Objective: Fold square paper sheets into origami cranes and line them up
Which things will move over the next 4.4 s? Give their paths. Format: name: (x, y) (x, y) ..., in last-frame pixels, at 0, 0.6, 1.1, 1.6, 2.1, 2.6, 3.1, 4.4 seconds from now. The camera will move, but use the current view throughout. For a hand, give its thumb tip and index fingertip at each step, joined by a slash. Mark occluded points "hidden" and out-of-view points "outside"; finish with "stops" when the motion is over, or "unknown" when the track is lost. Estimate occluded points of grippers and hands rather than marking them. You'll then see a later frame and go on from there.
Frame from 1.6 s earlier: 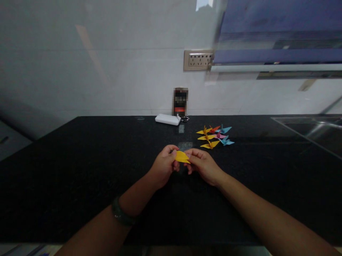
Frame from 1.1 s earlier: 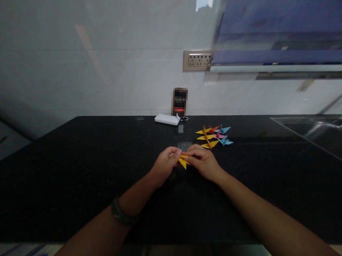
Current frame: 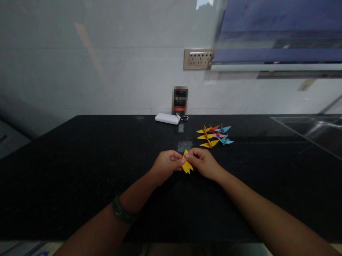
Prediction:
yellow origami crane: (186, 163) (184, 162) (184, 162) (190, 156) (184, 151) stops
left hand: (188, 162)/(184, 160) (185, 158)/(179, 152) (184, 156)/(181, 151) (186, 156)/(185, 155) (187, 157)/(186, 156) (186, 159)/(185, 155) (188, 161)/(187, 156) (186, 155)/(183, 150)
right hand: (184, 155)/(189, 162) (183, 156)/(186, 161) (184, 156)/(188, 162) (189, 147)/(191, 157) (186, 153)/(187, 153) (187, 153)/(187, 153) (188, 155)/(185, 155) (185, 155)/(186, 156)

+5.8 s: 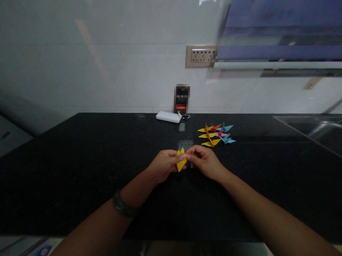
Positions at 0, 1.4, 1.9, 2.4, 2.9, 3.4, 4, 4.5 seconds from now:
yellow origami crane: (182, 159) (180, 157) (179, 157) (181, 156) (185, 152) (186, 151) (184, 150) (185, 148)
left hand: (187, 155)/(187, 158) (188, 154)/(187, 157) (187, 152)/(184, 156) (187, 152)/(183, 152) (185, 151)/(179, 148) (186, 153)/(182, 156) (181, 148)/(187, 154) (180, 147)/(186, 151)
right hand: (186, 156)/(186, 156) (189, 156)/(184, 158) (184, 157)/(184, 159) (185, 154)/(186, 156) (193, 144)/(192, 153) (189, 151)/(191, 153) (189, 150)/(187, 154) (191, 148)/(190, 152)

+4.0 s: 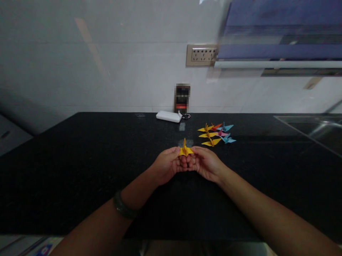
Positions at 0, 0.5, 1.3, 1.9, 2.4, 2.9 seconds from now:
yellow origami crane: (185, 151) (185, 148) (188, 146) (184, 153) (187, 149) (236, 149)
left hand: (182, 148)/(187, 154) (180, 148)/(187, 151) (178, 145)/(181, 151) (173, 139)/(180, 154) (181, 145)/(178, 152) (192, 160)/(185, 170)
right hand: (190, 150)/(188, 155) (192, 148)/(190, 152) (195, 146)/(194, 149) (190, 148)/(192, 155) (194, 147)/(197, 150) (242, 149)/(240, 153)

